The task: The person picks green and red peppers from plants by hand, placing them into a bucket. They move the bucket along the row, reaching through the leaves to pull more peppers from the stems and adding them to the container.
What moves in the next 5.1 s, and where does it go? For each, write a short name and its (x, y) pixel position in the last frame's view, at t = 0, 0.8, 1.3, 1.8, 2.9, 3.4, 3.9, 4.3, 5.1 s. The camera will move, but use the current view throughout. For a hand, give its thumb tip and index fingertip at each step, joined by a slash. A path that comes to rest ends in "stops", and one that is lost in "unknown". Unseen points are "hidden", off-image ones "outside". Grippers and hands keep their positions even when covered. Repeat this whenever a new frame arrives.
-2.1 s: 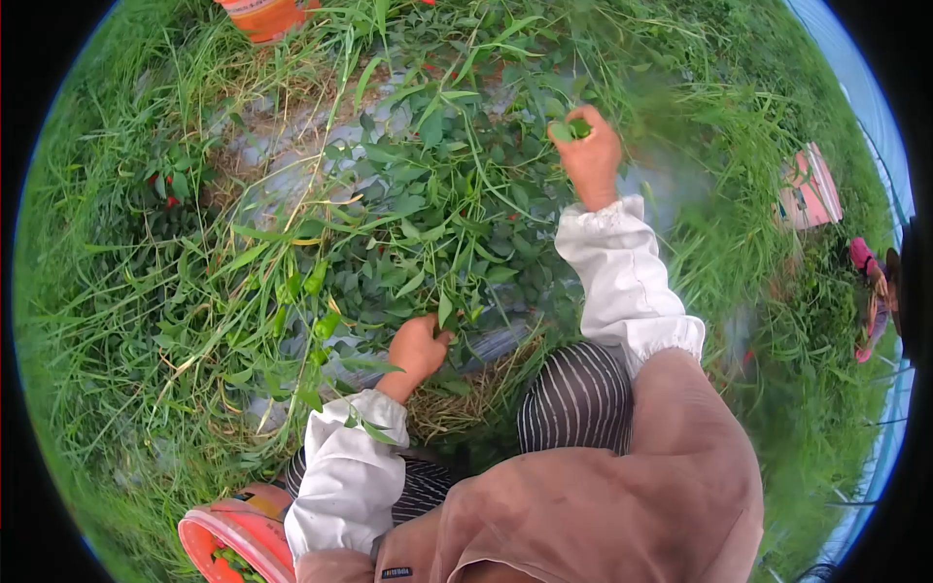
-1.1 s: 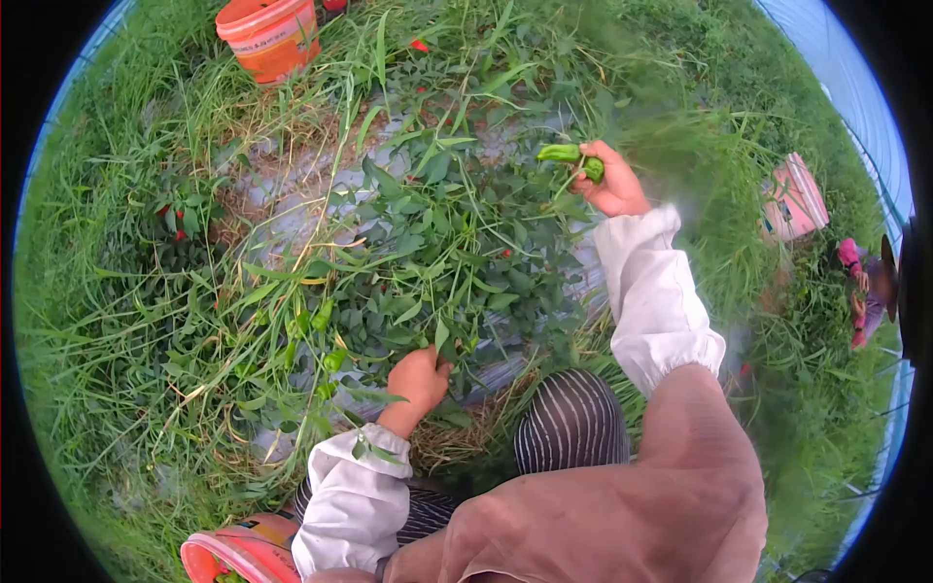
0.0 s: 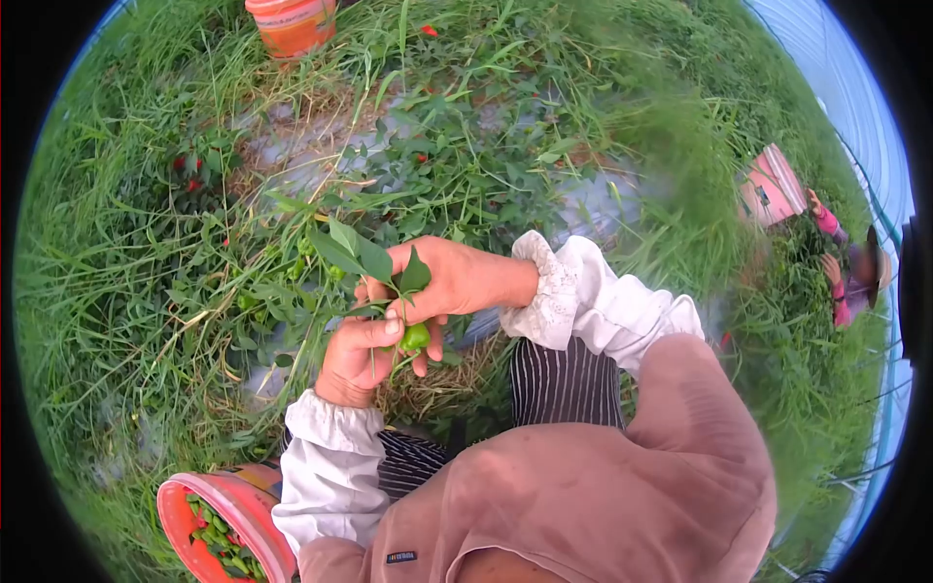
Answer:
handful of green peppers: (414, 335) (438, 284) (448, 260) (456, 252) (434, 288) (444, 290) (475, 283) (476, 287) (477, 291)
sprig of green peppers: hidden hidden hidden hidden hidden (530, 71) (530, 128) (527, 177) hidden
left hand: (395, 314)/(419, 274) (444, 282)/(444, 257) (455, 258)/(451, 240) (461, 248)/(460, 233) (439, 284)/(432, 273) (449, 287)/(440, 275) (480, 279)/(475, 268) (480, 283)/(474, 271) (483, 288)/(476, 276)
right hand: (395, 311)/(383, 299) (608, 119)/(588, 140) (521, 144)/(524, 145) (538, 173)/(529, 154) (516, 64)/(512, 55) (522, 56)/(520, 64) (511, 146)/(507, 135) (520, 159)/(511, 156) (503, 141)/(503, 141)

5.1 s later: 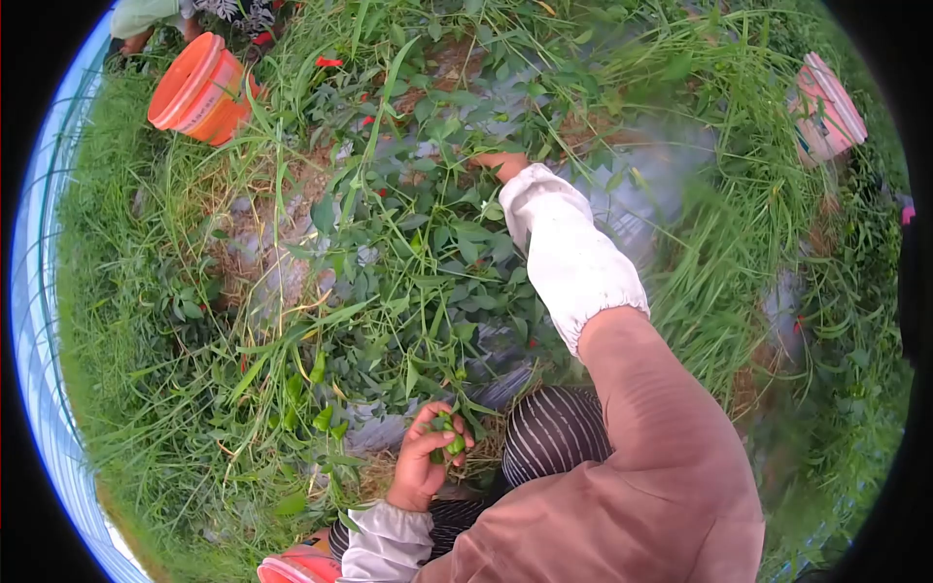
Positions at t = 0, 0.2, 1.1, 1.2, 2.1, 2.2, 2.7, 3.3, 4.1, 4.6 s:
handful of green peppers: (446, 436) (447, 436) (462, 446) (466, 451) outside hidden hidden hidden hidden hidden
sprig of green peppers: hidden hidden (589, 199) (608, 204) (500, 390) (451, 410) (327, 571) (357, 534) (357, 514) (339, 505)
left hand: (451, 434)/(447, 411) (452, 434)/(449, 410) (466, 443)/(465, 417) (471, 449)/(470, 424) outside outside outside/(245, 558) (319, 527)/(286, 507) (300, 518)/(319, 520) (317, 523)/(319, 490)
right hand: (472, 163)/(474, 158) (483, 156)/(487, 150) (593, 172)/(591, 181) (615, 180)/(613, 190) (523, 346)/(470, 364) (464, 376)/(432, 398) (308, 569)/(326, 569) (330, 524)/(363, 529) (328, 491)/(349, 503) (307, 488)/(332, 504)

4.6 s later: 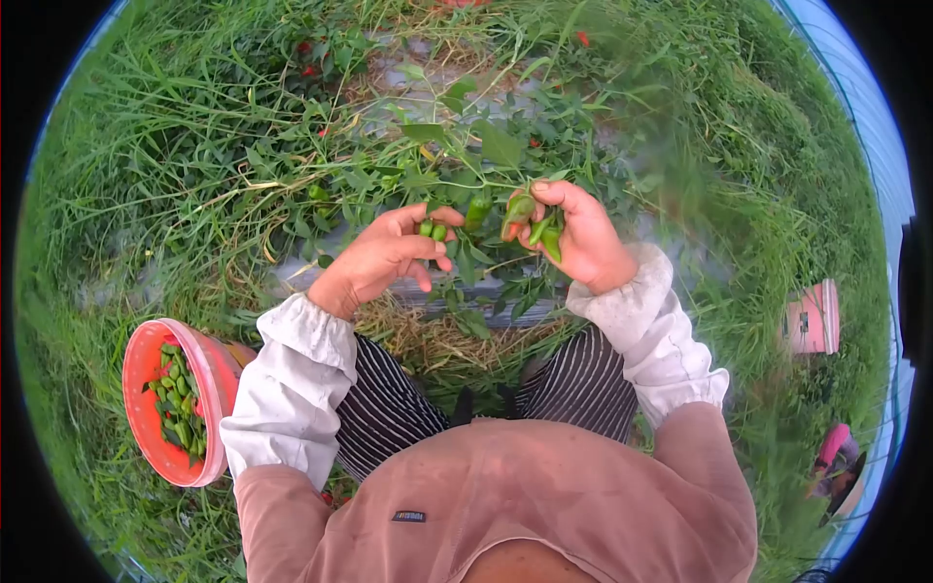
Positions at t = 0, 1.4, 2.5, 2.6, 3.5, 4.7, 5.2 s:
sprig of green peppers: (525, 224) (365, 239) (141, 391) (135, 411) hidden hidden hidden
left hand: (447, 238)/(459, 221) (348, 200)/(383, 209) (151, 390)/(132, 367) (137, 405)/(115, 394) (427, 172)/(421, 159) (455, 196)/(454, 202) (168, 322)/(171, 308)
right hand: (539, 184)/(541, 212) (504, 257)/(501, 213) (453, 185)/(454, 199) (425, 191)/(439, 211) (451, 198)/(443, 204) (470, 193)/(457, 200) (529, 139)/(508, 150)

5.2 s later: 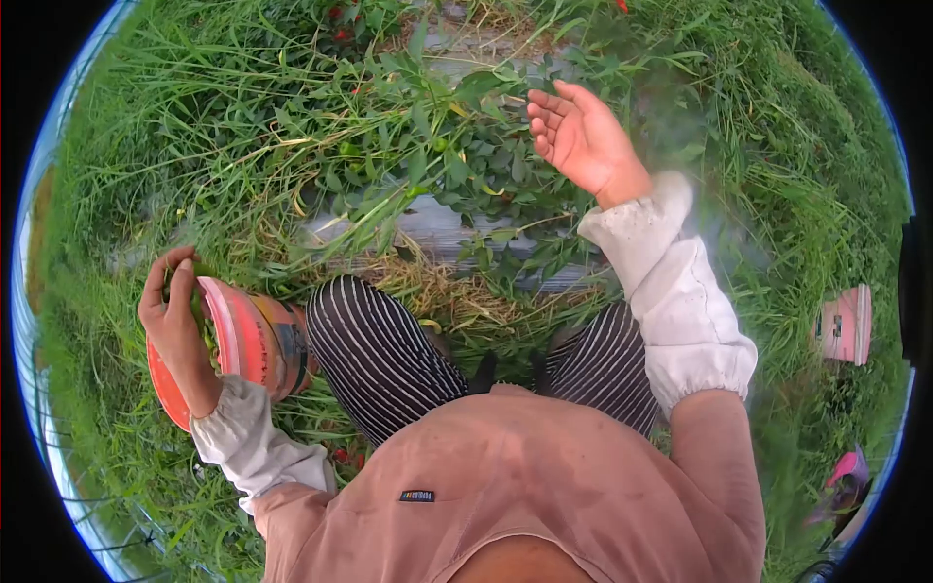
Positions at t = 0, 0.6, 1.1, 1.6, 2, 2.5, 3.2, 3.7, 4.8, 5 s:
handful of red and green peppers: hidden hidden hidden hidden hidden hidden hidden (702, 186) (692, 191) (702, 209)
left hand: (183, 263)/(188, 250) (389, 182)/(392, 179) (412, 209)/(408, 205) (401, 191)/(402, 195) (389, 178)/(400, 180) (408, 211)/(405, 217) (365, 208)/(358, 211) (366, 210)/(366, 213) (540, 192)/(544, 190) (556, 190)/(562, 194)
right hand: (558, 87)/(537, 98) (413, 199)/(420, 192) (395, 225)/(406, 221) (453, 160)/(456, 165) (406, 170)/(418, 156) (451, 118)/(443, 130) (486, 169)/(477, 127) (696, 196)/(703, 184) (691, 176)/(685, 186) (707, 192)/(693, 205)

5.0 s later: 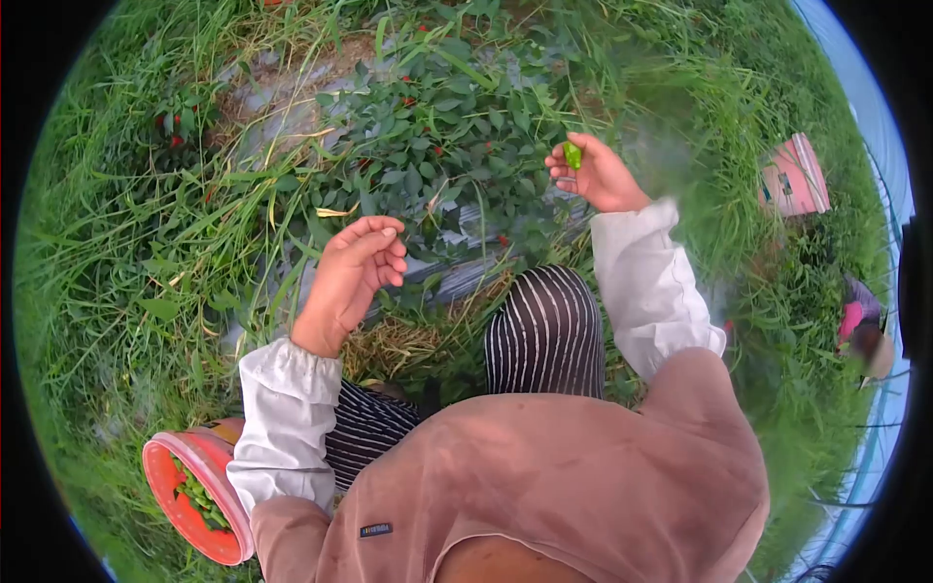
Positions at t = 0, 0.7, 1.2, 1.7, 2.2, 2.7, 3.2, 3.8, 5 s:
handful of red and green peppers: (573, 154) (372, 289) (380, 287) (376, 284) (371, 285) (378, 282) (384, 279) (359, 267) (366, 265)
right hand: (572, 133)/(561, 155) (483, 141)/(505, 148) (488, 171)/(489, 159) (460, 149)/(458, 146) (466, 142)/(467, 137) (473, 150)/(461, 145) (469, 168)/(464, 156) (433, 160)/(432, 157) (424, 152)/(419, 156)

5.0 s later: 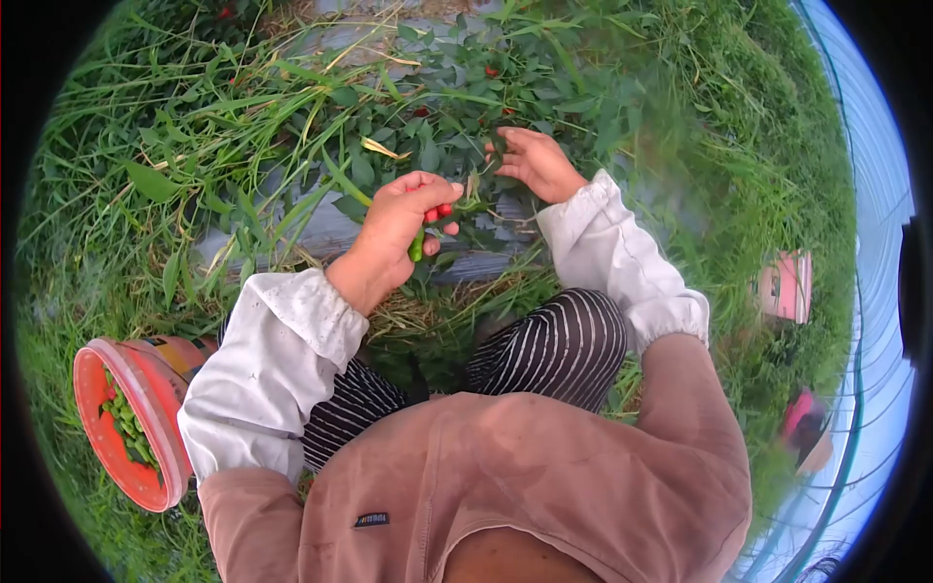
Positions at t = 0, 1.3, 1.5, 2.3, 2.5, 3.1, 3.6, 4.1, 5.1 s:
handful of red and green peppers: (429, 226) (434, 233) (437, 227) (443, 241) (435, 238) (441, 199) (409, 186) (407, 179) (403, 174)
cluster of red peppers: hidden hidden hidden hidden hidden hidden hidden (486, 61) (514, 62)
left hand: (459, 187)/(448, 196) (469, 201)/(463, 198) (463, 194)/(458, 195) (467, 226)/(468, 213) (458, 216)/(458, 204) (468, 209)/(455, 194) (437, 167)/(422, 169) (433, 145)/(423, 156) (427, 143)/(417, 154)
right hand: (508, 131)/(496, 131) (515, 157)/(518, 155) (475, 197)/(475, 185) (486, 133)/(486, 124) (501, 129)/(497, 144) (434, 163)/(445, 196) (478, 36)/(488, 43) (508, 88)/(509, 80) (516, 73)/(517, 56)

